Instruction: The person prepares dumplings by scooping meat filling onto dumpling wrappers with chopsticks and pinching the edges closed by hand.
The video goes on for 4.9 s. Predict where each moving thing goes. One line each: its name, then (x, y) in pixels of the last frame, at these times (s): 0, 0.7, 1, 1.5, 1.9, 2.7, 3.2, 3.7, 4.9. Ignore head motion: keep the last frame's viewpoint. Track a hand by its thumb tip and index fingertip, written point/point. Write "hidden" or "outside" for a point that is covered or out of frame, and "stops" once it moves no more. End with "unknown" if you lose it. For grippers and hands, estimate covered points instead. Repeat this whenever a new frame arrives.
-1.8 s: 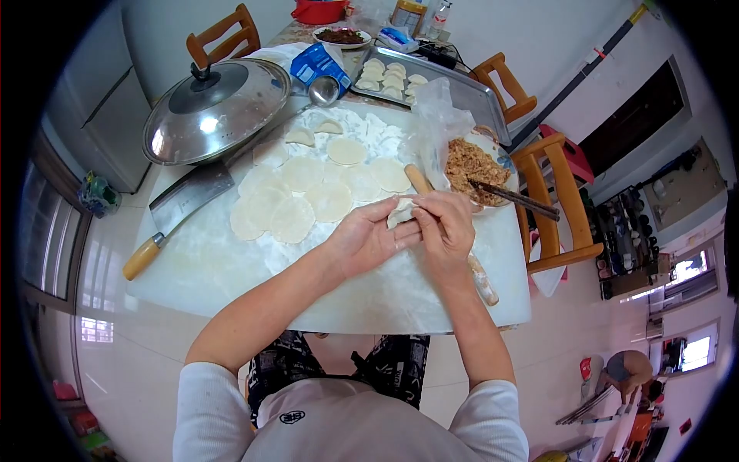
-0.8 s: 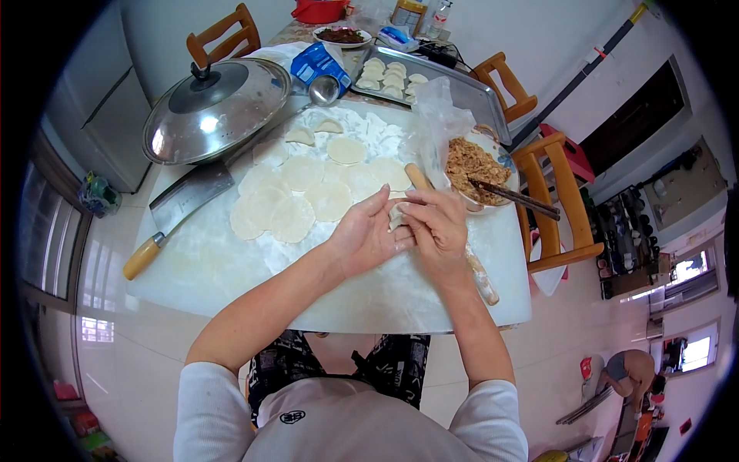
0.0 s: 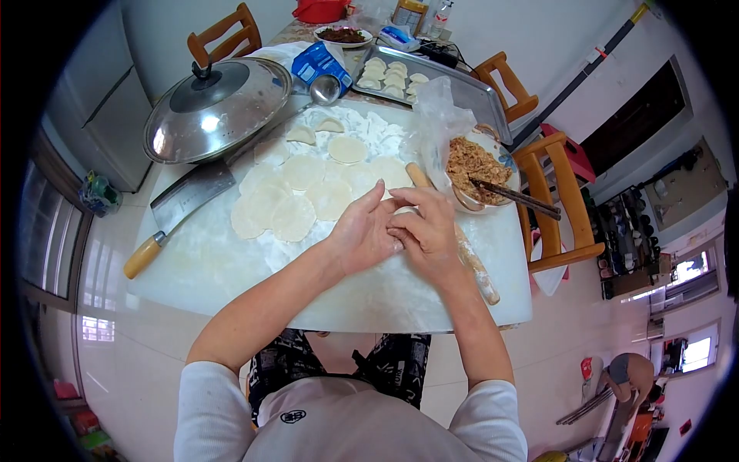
folded dumpling: (403, 215) (401, 196) (362, 137) (343, 110) stops
round dumpling wrapper: (348, 149) (348, 149) (348, 149) (348, 149) (349, 150) (367, 183) (390, 206) (386, 209) (398, 221)
pair of dark chopsticks: (516, 198) (516, 198) (516, 198) (516, 198) (516, 198) (516, 198) (512, 193) (541, 186) (531, 187)
left hand: (379, 181)/(419, 197) (367, 185)/(401, 199) (350, 174)/(373, 182) (358, 183)/(369, 185) (364, 183)/(377, 185) (363, 172)/(378, 167) (397, 197)/(410, 195) (379, 188)/(403, 196) (394, 201)/(411, 206)
right hand: (397, 230)/(395, 222) (397, 199)/(394, 185) (353, 143)/(357, 131) (346, 109)/(350, 98) (354, 147)/(362, 141) (404, 197)/(402, 183) (494, 191)/(499, 177) (548, 169)/(535, 181) (551, 172)/(531, 177)

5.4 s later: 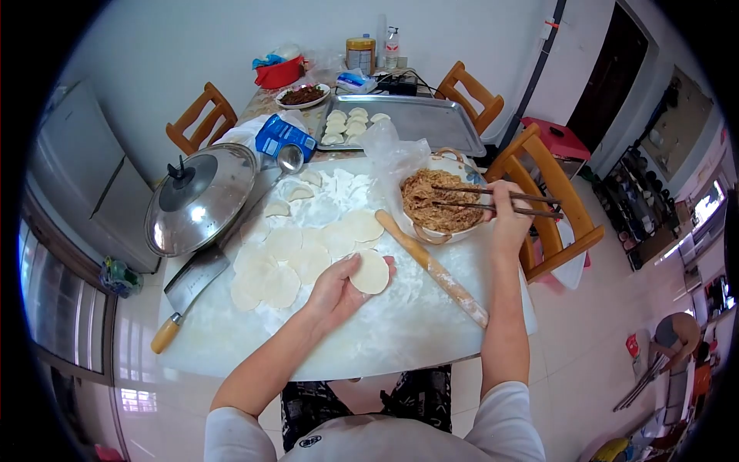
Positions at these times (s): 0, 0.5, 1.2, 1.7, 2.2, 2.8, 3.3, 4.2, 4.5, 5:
round dumpling wrapper: (368, 271) (370, 272) (366, 270) (360, 270) (360, 269) (331, 251) (321, 246) (321, 249) (320, 249) (330, 255)
pair of dark chopsticks: (497, 201) (487, 202) (491, 200) (489, 199) (491, 198) (419, 238) (413, 240) (430, 232) (425, 232) (420, 235)
left hand: (355, 252)/(375, 253) (356, 254)/(376, 254) (349, 250)/(375, 251) (348, 248)/(376, 249) (346, 247)/(376, 248) (310, 230)/(356, 224) (303, 229)/(346, 221) (300, 229)/(344, 220) (300, 227)/(347, 218) (314, 229)/(358, 222)
right hand: (500, 182)/(489, 187) (492, 182)/(481, 188) (504, 180)/(489, 189) (510, 182)/(494, 189) (517, 182)/(499, 190) (432, 234)/(426, 236) (420, 240)/(414, 239) (453, 216)/(441, 223) (447, 213)/(434, 223) (432, 226)/(422, 229)

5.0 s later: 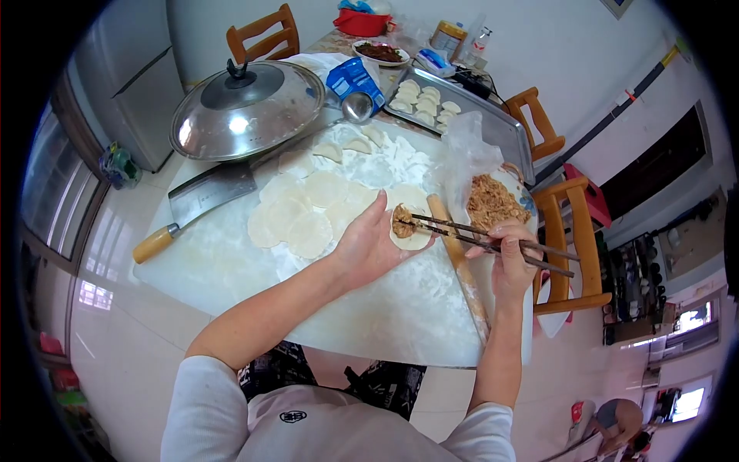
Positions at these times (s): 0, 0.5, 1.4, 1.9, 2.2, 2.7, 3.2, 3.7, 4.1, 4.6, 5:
round dumpling wrapper: (410, 226) (412, 233) (410, 234) (406, 227) (411, 233) (410, 231) (417, 227) (421, 239) (418, 239) (416, 233) (412, 225)
pair of dark chopsticks: (490, 240) (496, 232) (576, 257) (491, 222) (495, 227) (500, 227) (504, 225) (501, 235) (509, 230) (501, 225) (501, 225)
left hand: (380, 190)/(424, 201) (384, 193)/(428, 210) (378, 194)/(424, 212) (373, 187)/(422, 207) (377, 190)/(426, 212) (379, 187)/(429, 210) (397, 232)/(430, 210) (406, 243)/(429, 223) (407, 224)/(426, 219) (398, 212)/(424, 213) (394, 205)/(423, 204)
right hand: (510, 238)/(496, 236) (535, 229)/(514, 229) (598, 250)/(580, 244) (519, 204)/(512, 212) (530, 209)/(518, 215) (537, 209)/(523, 216) (543, 209)/(528, 215) (532, 218)/(516, 224) (547, 213)/(530, 219) (536, 210)/(519, 216) (538, 208)/(521, 217)

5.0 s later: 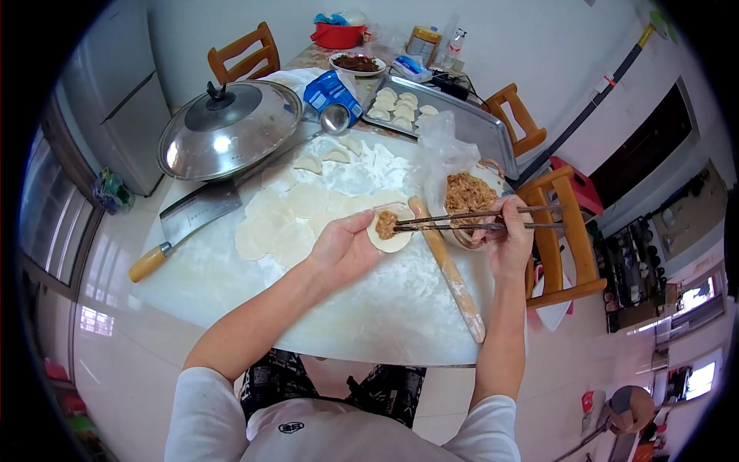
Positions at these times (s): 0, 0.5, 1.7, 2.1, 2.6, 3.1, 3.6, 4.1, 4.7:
round dumpling wrapper: (390, 228) (390, 227) (361, 194) (380, 206) (391, 223) (388, 223) (388, 217) (384, 199) (383, 207)
pair of dark chopsticks: (479, 219) (500, 219) (518, 233) stops
left hand: (371, 209)/(400, 206) (369, 208)/(399, 211) (320, 165)/(377, 168) (364, 199)/(394, 186) (399, 237)/(406, 205) (400, 231)/(403, 200) (392, 220)/(402, 205) (382, 206)/(390, 185) (387, 212)/(393, 192)
right hand: (514, 198)/(498, 209) (537, 201)/(521, 207) (372, 227)/(374, 215) (393, 231)/(396, 224) (409, 229)/(418, 222) (407, 224)/(414, 215) (407, 218)/(415, 217) (399, 213)/(407, 207) (397, 218)/(403, 216)

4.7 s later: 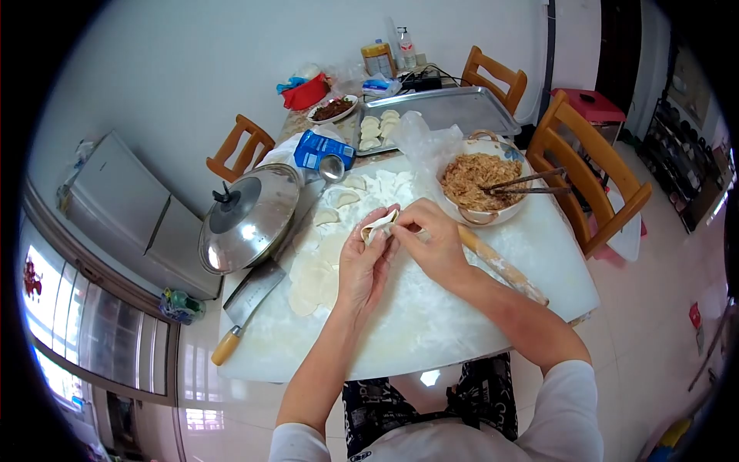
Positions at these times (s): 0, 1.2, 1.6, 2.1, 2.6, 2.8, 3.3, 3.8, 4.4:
round dumpling wrapper: (380, 226) (380, 229) (382, 231) (386, 233) (384, 232) (387, 232) (383, 235) (389, 239) (399, 237)
left hand: (383, 230)/(385, 209) (379, 230)/(384, 214) (382, 232)/(388, 214) (371, 232)/(392, 214) (369, 228)/(390, 213) (373, 231)/(391, 212) (379, 242)/(393, 216) (367, 232)/(388, 221) (364, 228)/(400, 225)

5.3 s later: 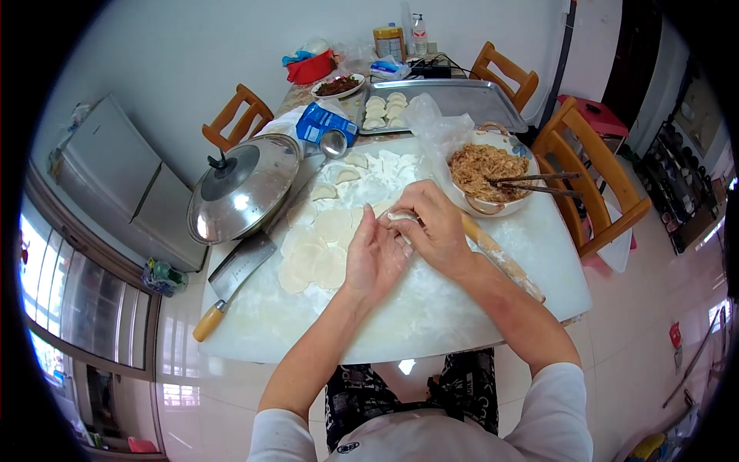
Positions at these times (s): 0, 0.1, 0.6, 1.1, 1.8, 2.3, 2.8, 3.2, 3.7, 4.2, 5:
left hand: (362, 206)/(402, 209) (362, 205)/(404, 206) (359, 204)/(411, 202) (360, 206)/(409, 201) (355, 205)/(402, 198) (354, 203)/(403, 198) (374, 211)/(394, 200) (371, 209)/(399, 194) (374, 212)/(393, 199) stops
right hand: (399, 223)/(399, 212) (397, 224)/(394, 213) (395, 229)/(394, 222) (394, 235)/(385, 227) (394, 232)/(379, 208) (395, 215)/(385, 195) (396, 220)/(389, 196) (395, 218)/(396, 190) (405, 214)/(406, 210) (402, 214)/(402, 208) (399, 222)/(392, 216)

